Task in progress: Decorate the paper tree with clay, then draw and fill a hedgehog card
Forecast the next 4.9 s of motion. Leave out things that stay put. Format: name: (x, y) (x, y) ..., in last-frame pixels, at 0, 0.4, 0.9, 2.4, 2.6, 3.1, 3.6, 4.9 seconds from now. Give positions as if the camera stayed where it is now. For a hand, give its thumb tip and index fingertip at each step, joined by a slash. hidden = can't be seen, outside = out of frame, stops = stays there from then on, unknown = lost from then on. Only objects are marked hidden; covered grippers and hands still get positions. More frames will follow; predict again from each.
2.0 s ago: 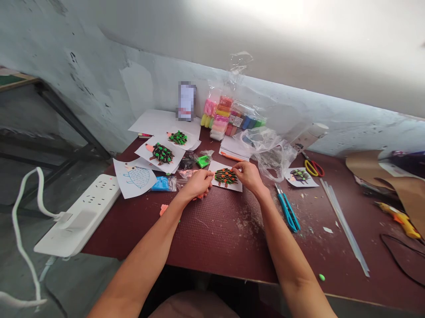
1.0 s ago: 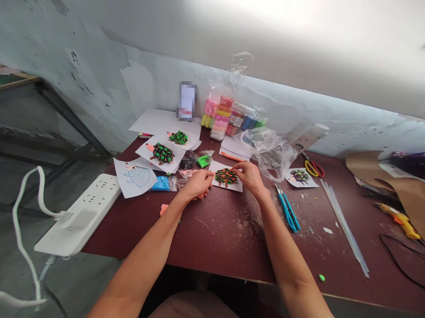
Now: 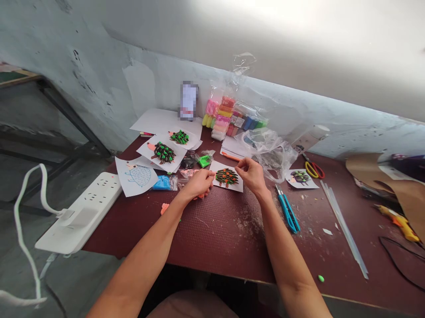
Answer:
left hand: (213, 177)/(217, 180) (212, 176)/(216, 176) (211, 175)/(214, 175) stops

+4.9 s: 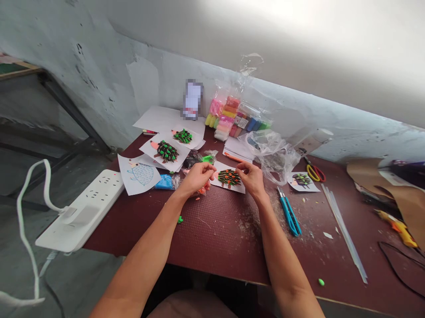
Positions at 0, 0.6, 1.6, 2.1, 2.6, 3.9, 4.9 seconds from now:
small bag of orange clay: (204, 188) (204, 188) (203, 188) (204, 188) (204, 188) (205, 190) (209, 172)
left hand: (212, 172)/(217, 172) (212, 172)/(218, 172) (212, 172)/(218, 172) (212, 172)/(217, 172) (212, 172)/(217, 172) (223, 174)/(225, 174) (212, 172)/(214, 161)
right hand: (238, 170)/(235, 169) (239, 171)/(236, 171) (237, 175)/(234, 175) (239, 172)/(237, 173) (239, 173)/(236, 171) (247, 171)/(243, 173) (222, 202)/(223, 207)

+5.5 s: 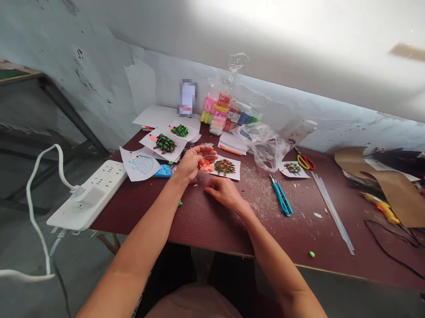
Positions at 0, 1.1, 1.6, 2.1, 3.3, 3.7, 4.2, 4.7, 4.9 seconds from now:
small bag of orange clay: (207, 164) (213, 168) (214, 170) (212, 168) (205, 180) stops
left hand: (205, 164)/(212, 149) (212, 169)/(222, 156) (213, 170)/(220, 159) (212, 169)/(218, 157) (202, 162)/(207, 163) (204, 158)/(208, 157) (206, 157)/(208, 158) (209, 157)/(212, 155) (209, 157)/(212, 155)
right hand: (205, 189)/(207, 192) (214, 170)/(219, 171) (213, 171)/(219, 180) (217, 171)/(213, 172) (245, 165)/(242, 166) (242, 165)/(239, 164) (244, 165)/(240, 164) (246, 167)/(241, 165) (246, 167)/(242, 166)

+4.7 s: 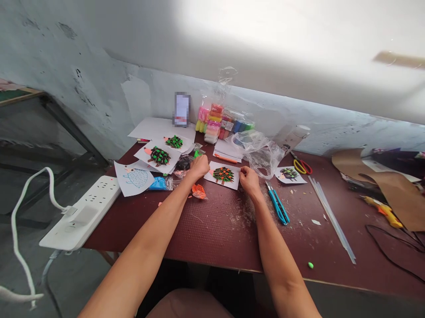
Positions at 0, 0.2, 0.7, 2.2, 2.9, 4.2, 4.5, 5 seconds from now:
white card with green and orange clay hedgehog: (223, 175) (224, 176) (225, 177) (169, 143) stops
left hand: (204, 166)/(207, 163) (204, 166)/(207, 164) (207, 166)/(212, 165) (155, 132)/(159, 129) (193, 141)/(198, 142) (207, 180)/(210, 179) stops
right hand: (241, 174)/(236, 172) (241, 174)/(237, 173) (242, 175)/(240, 175) (186, 145)/(188, 141) (194, 149)/(192, 151) (230, 150)/(228, 152) stops

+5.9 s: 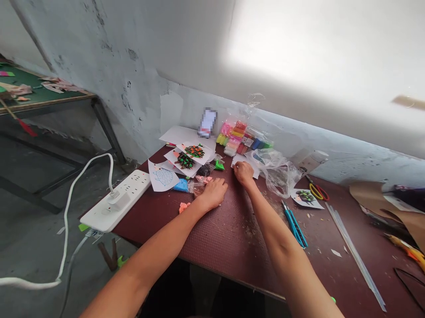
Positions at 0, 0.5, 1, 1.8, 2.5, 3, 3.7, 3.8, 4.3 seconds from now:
blank white paper card: (244, 163) (244, 164) (243, 164) (241, 165) (242, 170) (238, 179) (236, 195) (236, 197) (235, 201)
left hand: (223, 189)/(225, 190) (223, 189)/(225, 189) (223, 189)/(225, 189) (222, 183)/(222, 185) (219, 185)/(221, 188) (228, 181)/(229, 175) (225, 183)/(230, 174) (225, 182)/(228, 179) (223, 184)/(226, 182)
right hand: (235, 166)/(236, 166) (240, 168)/(238, 169) (241, 167)/(238, 168) (245, 167)/(242, 166) (245, 179)/(243, 182) (233, 188)/(231, 191) (245, 191)/(247, 186) (245, 192)/(248, 188) (246, 195)/(248, 196)

